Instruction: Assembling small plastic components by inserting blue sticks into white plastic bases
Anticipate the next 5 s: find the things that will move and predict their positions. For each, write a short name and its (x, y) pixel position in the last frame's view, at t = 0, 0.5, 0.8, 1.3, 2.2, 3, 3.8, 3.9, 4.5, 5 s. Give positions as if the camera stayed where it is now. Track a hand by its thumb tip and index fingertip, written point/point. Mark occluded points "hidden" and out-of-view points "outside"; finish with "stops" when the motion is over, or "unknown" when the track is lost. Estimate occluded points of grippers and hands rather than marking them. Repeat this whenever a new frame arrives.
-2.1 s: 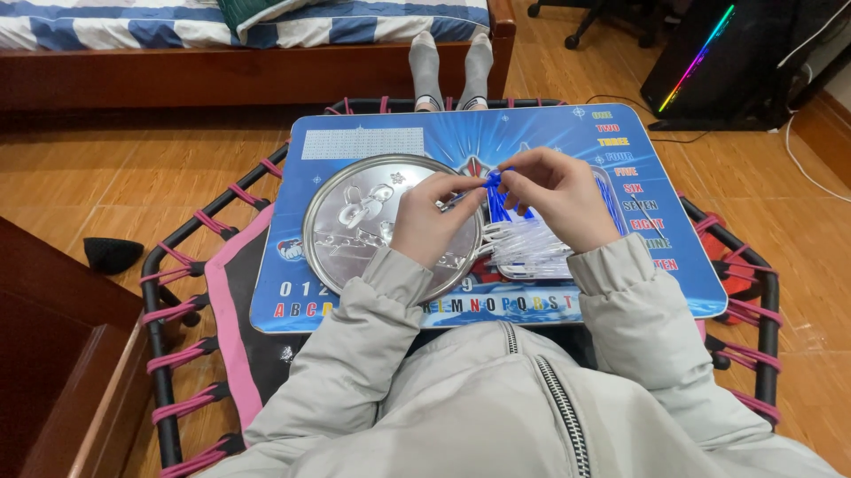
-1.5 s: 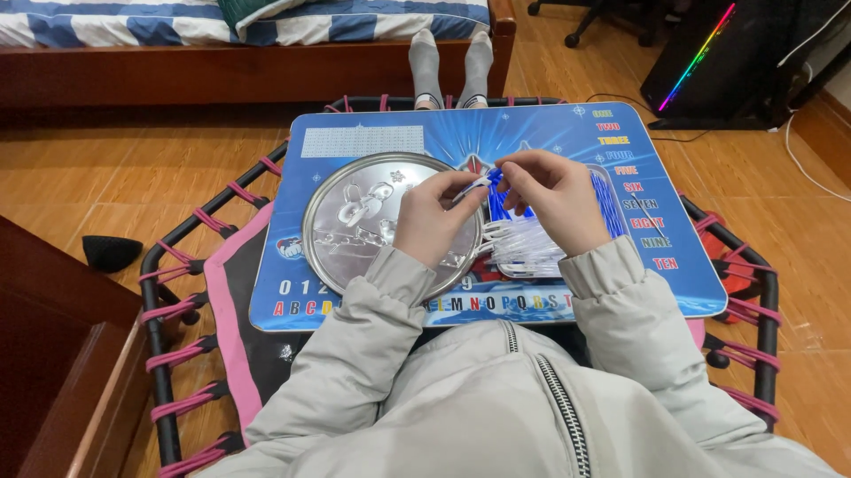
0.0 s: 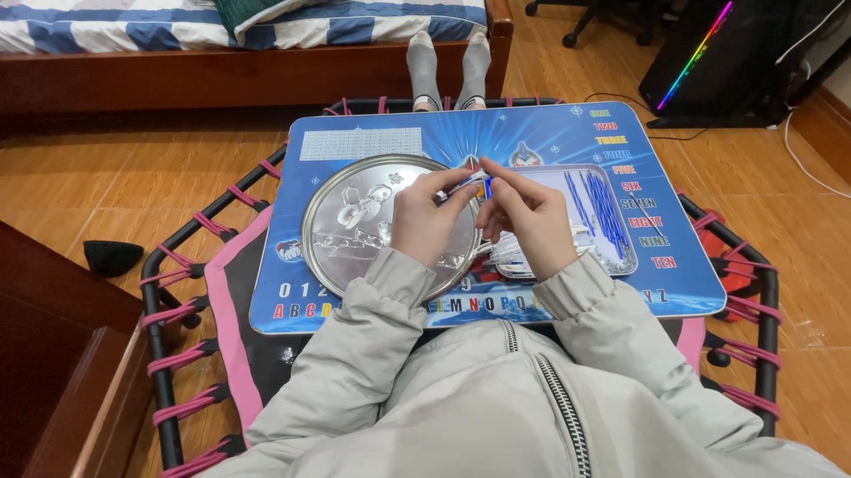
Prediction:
clear pen barrel with white clip: (461, 185) (476, 195) (488, 208) (462, 185) (351, 186) (332, 190) (326, 213) stops
clear pen barrel with white clip: hidden hidden hidden hidden hidden hidden (501, 227) (501, 227) (499, 221) (486, 173)
left hand: (478, 190)/(472, 174) (492, 200)/(490, 185) (508, 211)/(512, 197) (470, 192)/(476, 175) (354, 189)/(353, 170) (330, 213)/(333, 196) (440, 195)/(447, 177) (441, 197)/(449, 180) (447, 202)/(455, 190) (488, 196)/(489, 165)
right hand: (500, 182)/(483, 161) (557, 149)/(542, 128) (516, 168)/(537, 121) (581, 148)/(583, 120) (547, 158)/(538, 136) (531, 163)/(534, 139) (491, 222)/(497, 215) (490, 229)/(493, 219) (500, 219)/(501, 215) (493, 179)/(492, 169)

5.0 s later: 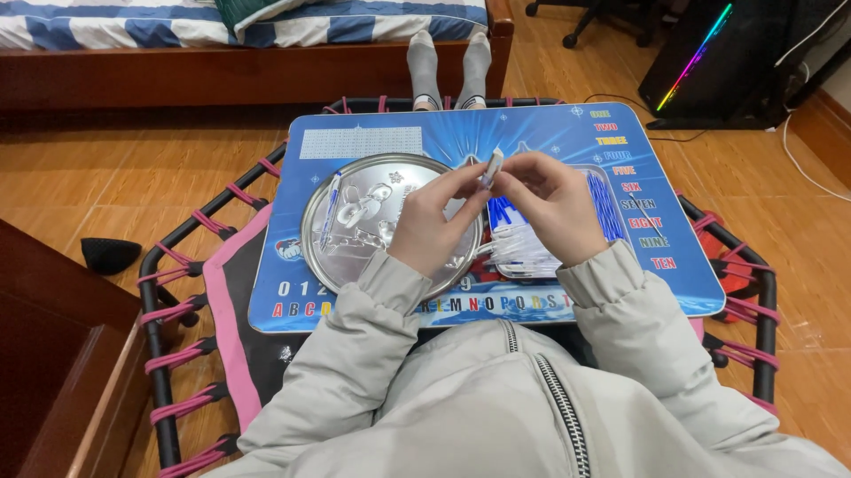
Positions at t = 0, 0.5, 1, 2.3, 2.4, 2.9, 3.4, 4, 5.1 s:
clear pen barrel with white clip: (488, 173) (469, 171) (470, 172) (473, 177) (473, 176) (474, 177) (473, 177) (475, 177) (467, 174)
left hand: (490, 196)/(491, 164) (471, 189)/(469, 162) (472, 191)/(471, 166) (472, 195)/(472, 170) (472, 194)/(471, 170) (473, 196)/(473, 172) (472, 195)/(472, 172) (475, 198)/(474, 174) (467, 193)/(467, 170)
right hand: (495, 179)/(494, 169) (511, 201)/(522, 187) (520, 196)/(522, 195) (554, 198)/(558, 196) (557, 198)/(560, 195) (574, 189)/(577, 188) (585, 187)/(591, 198) (594, 184)/(601, 196) (607, 195)/(569, 200)

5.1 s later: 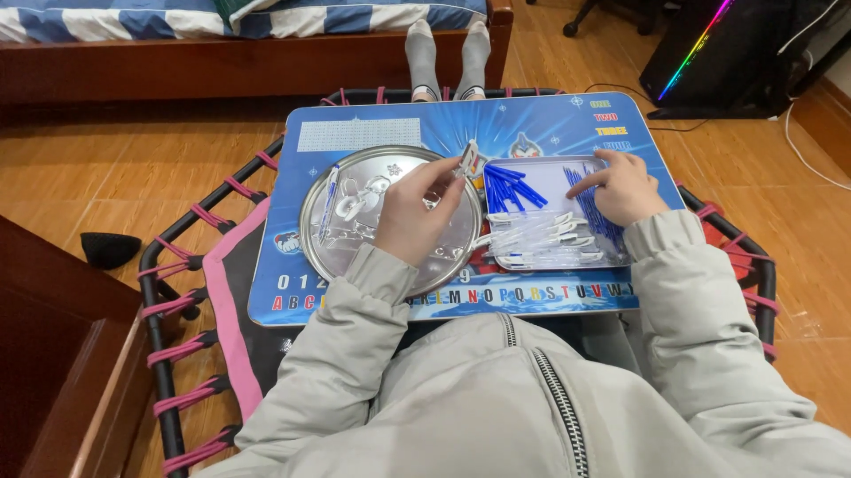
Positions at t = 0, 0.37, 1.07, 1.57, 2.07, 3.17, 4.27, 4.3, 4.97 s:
clear pen barrel with white clip: (463, 165) (464, 165) (465, 167) (467, 168) (481, 189) (476, 185) (468, 191) (466, 188) (457, 187)
thin blue pen refill: hidden hidden hidden hidden hidden hidden (565, 119) (560, 118) (546, 130)
left hand: (463, 184)/(463, 160) (463, 185)/(462, 161) (463, 187)/(462, 163) (465, 189)/(464, 166) (479, 203)/(485, 182) (477, 200)/(482, 180) (480, 196)/(480, 172) stops
right hand: (606, 185)/(568, 191) (616, 189)/(606, 186) (600, 225)/(602, 219) (600, 222)/(603, 214) (540, 165)/(558, 122) (549, 170)/(564, 168) (566, 143)/(571, 139) (565, 142)/(569, 136) (541, 130)/(526, 130)

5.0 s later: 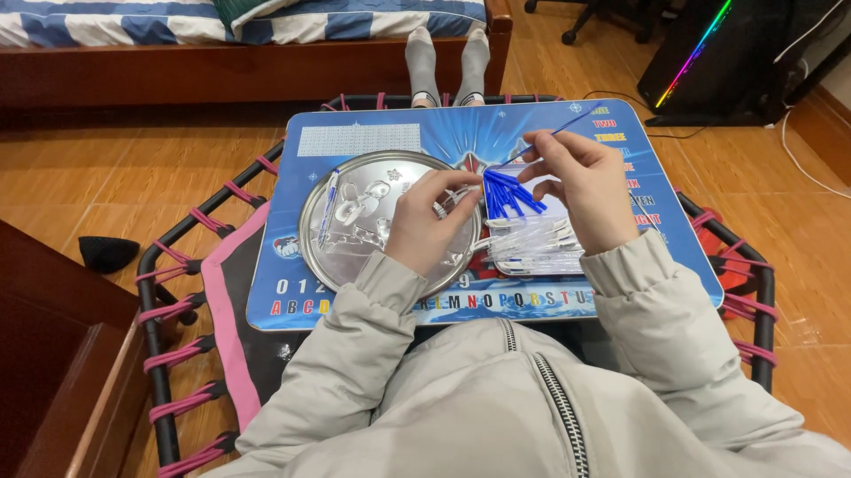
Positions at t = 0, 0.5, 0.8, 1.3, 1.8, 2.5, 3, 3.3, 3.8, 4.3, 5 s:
clear pen barrel with white clip: (459, 193) (459, 193) (454, 193) (438, 189) (444, 192) (453, 196) (435, 192) (446, 196) (448, 199) (447, 202) (458, 193)
thin blue pen refill: (547, 137) (533, 144) (504, 163) hidden hidden hidden hidden hidden hidden hidden hidden
short blue plastic tube: hidden hidden hidden hidden hidden (514, 148) (482, 165) (490, 168) (486, 174) (485, 177) (478, 187)
left hand: (480, 195)/(483, 179) (482, 194)/(483, 180) (473, 191)/(469, 165) (462, 182)/(457, 158) (468, 187)/(465, 164) (477, 191)/(476, 176) (458, 180)/(456, 171) (474, 190)/(471, 176) (474, 191)/(474, 176) (471, 193)/(472, 182) (482, 195)/(474, 162)
right hand: (541, 137)/(527, 137) (523, 154)/(524, 139) (494, 179)/(484, 172) (483, 200)/(485, 195) (493, 206)/(496, 200) (512, 164)/(510, 144) (500, 158)/(496, 148) (507, 158)/(503, 149) (501, 175)/(491, 162) (498, 175)/(496, 161) (484, 199)/(477, 182)

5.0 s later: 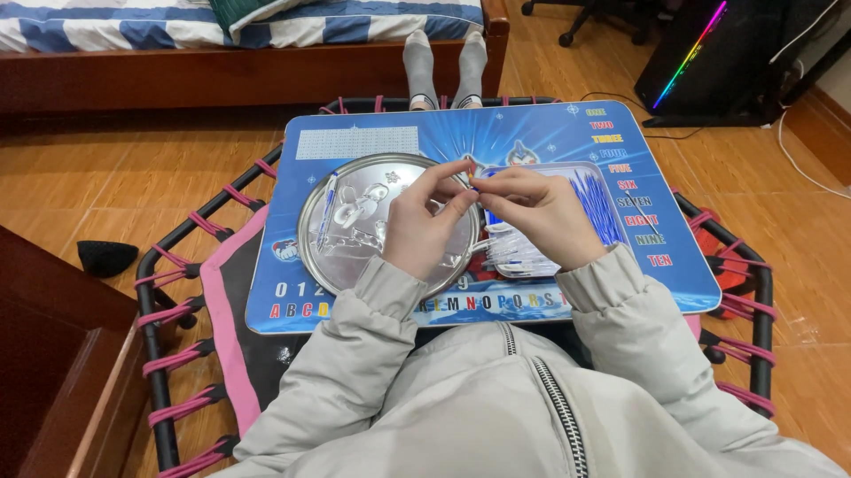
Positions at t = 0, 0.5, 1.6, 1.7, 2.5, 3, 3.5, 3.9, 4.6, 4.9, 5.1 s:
clear pen barrel with white clip: (455, 195) (457, 200) (481, 200) (476, 197) (488, 205) (363, 193) (338, 192) (331, 192) (325, 218) stops
left hand: (478, 197)/(471, 165) (475, 198)/(467, 173) (488, 203)/(487, 194) (478, 197)/(478, 192) (494, 209)/(492, 200) (364, 208)/(364, 184) (361, 216)/(355, 204) (357, 209)/(335, 197) (466, 242)/(469, 218) stops
right hand: (481, 201)/(473, 184) (479, 221)/(467, 198) (520, 154)/(520, 120) (544, 143)/(538, 115) (524, 161)/(519, 126) (524, 159)/(522, 131) (516, 166)/(517, 135) (524, 169)/(510, 159) (502, 236)/(504, 222) stops

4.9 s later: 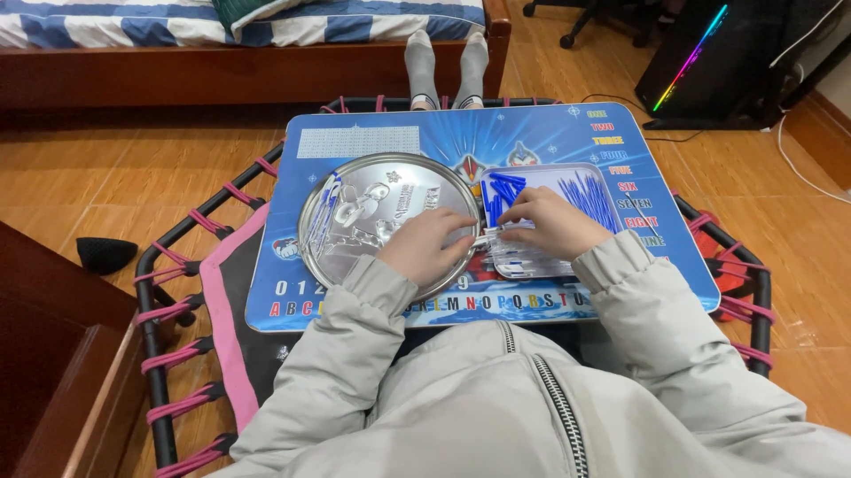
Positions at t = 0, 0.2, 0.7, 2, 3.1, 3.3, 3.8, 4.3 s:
clear pen barrel with white clip: (493, 236) (492, 236) (483, 186) (462, 212) (467, 219) (463, 217) (475, 226) (478, 232)
left hand: (470, 241)/(474, 224) (471, 240)/(473, 225) (483, 206)/(485, 176) (463, 220)/(461, 215) (468, 227)/(466, 217) (464, 225)/(468, 210) (479, 234)/(493, 217) (495, 237)/(501, 220)
right hand: (502, 236)/(504, 225) (502, 237)/(505, 228) (489, 192)/(483, 174) (597, 279)/(600, 274) (609, 272)/(615, 266) (612, 255)/(618, 251) (532, 224)/(517, 214) (505, 227)/(497, 221)

